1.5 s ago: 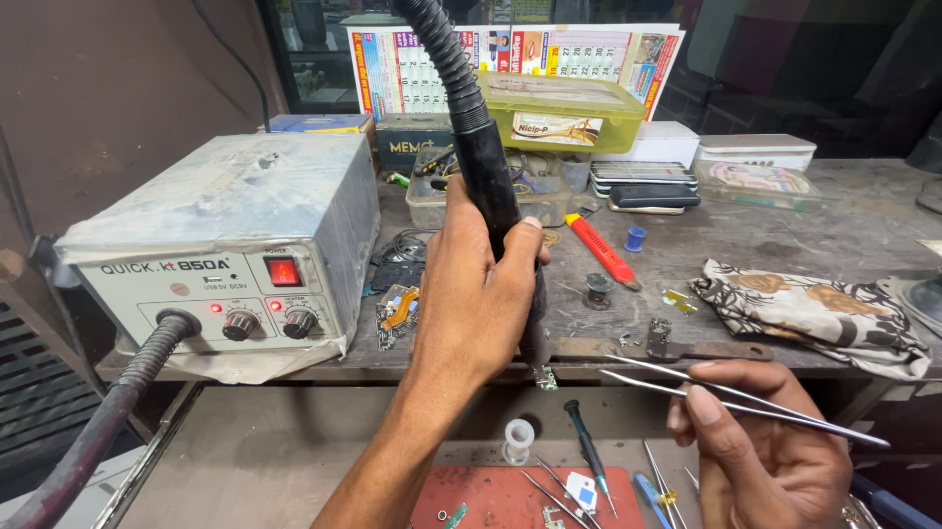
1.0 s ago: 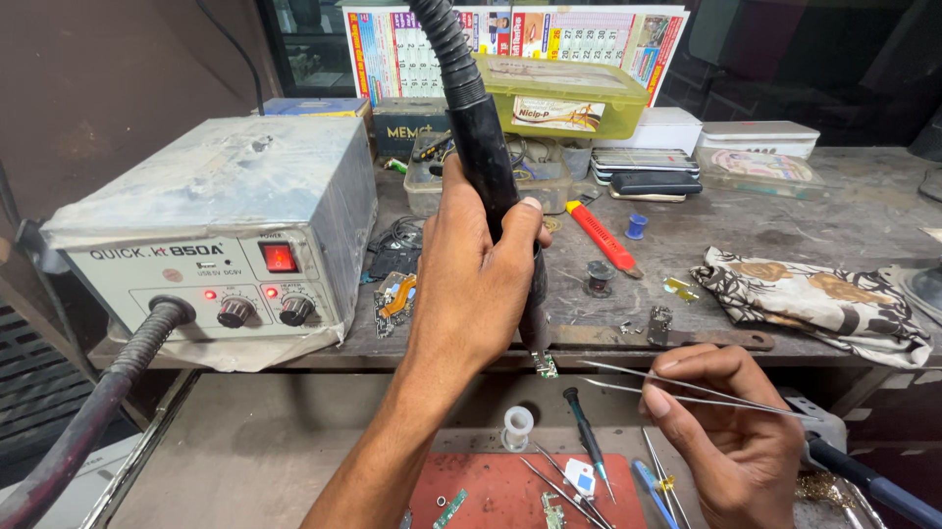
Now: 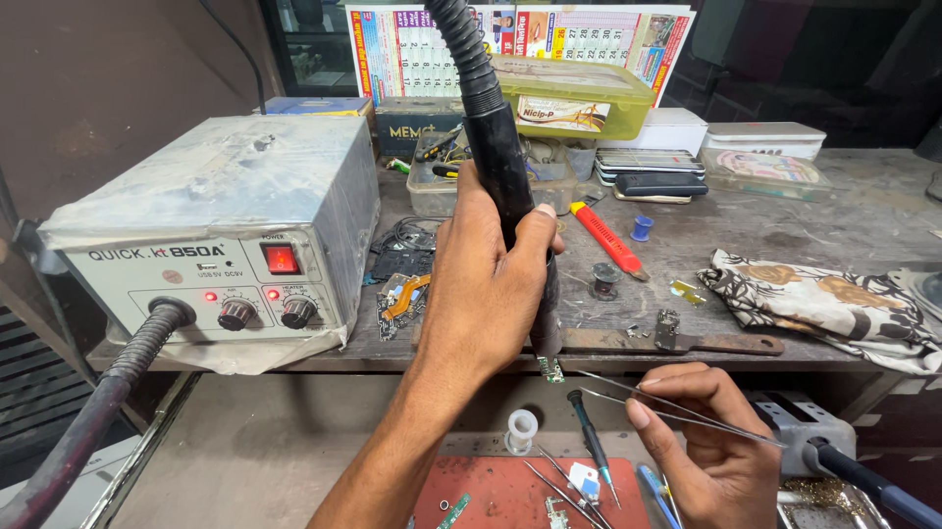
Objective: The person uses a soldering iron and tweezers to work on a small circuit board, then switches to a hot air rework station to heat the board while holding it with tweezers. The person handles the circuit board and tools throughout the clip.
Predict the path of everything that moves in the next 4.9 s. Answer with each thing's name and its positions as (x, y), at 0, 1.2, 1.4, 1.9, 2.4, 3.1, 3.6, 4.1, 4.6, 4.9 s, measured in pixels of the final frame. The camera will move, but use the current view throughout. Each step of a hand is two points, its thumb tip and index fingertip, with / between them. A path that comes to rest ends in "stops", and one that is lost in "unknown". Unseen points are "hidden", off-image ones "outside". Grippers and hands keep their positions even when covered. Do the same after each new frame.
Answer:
long metal tweezers: (680, 410) (693, 404) (697, 409) (686, 413) (667, 414) (672, 416) (655, 425) (646, 425) stops
right hand: (642, 411)/(650, 394) (659, 404)/(669, 387) (663, 405)/(673, 390) (649, 407)/(659, 385) (636, 413)/(640, 387) (633, 421)/(642, 391) (616, 427)/(623, 396) (608, 425)/(614, 397) stops

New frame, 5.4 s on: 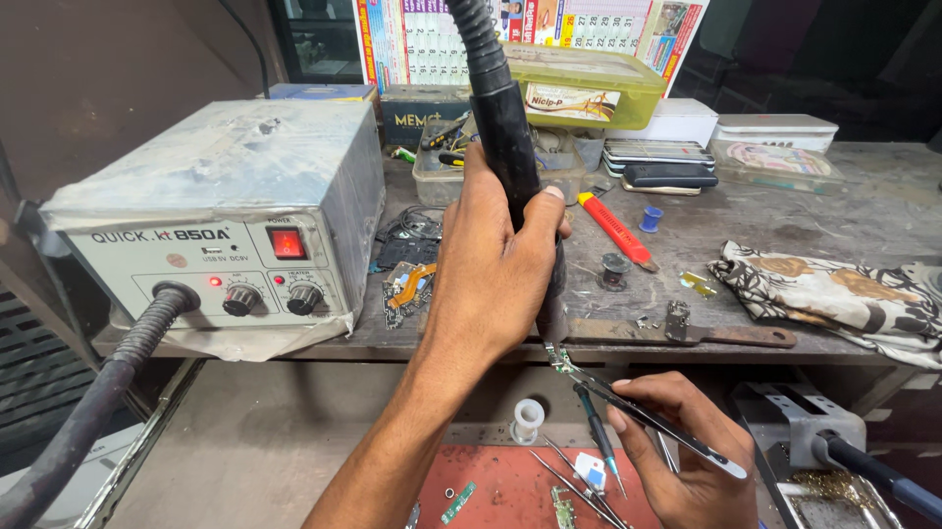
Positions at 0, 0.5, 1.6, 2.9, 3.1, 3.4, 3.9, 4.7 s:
black hot air gun handpiece: (523, 194) (523, 195) (523, 198) (535, 200) (534, 199) (539, 203) stops
left hand: (548, 190)/(532, 164) (549, 188)/(531, 169) (550, 190)/(530, 169) (558, 195)/(536, 172) (559, 195)/(537, 175) (562, 198)/(540, 178) (563, 202)/(539, 185) (567, 203)/(541, 187)

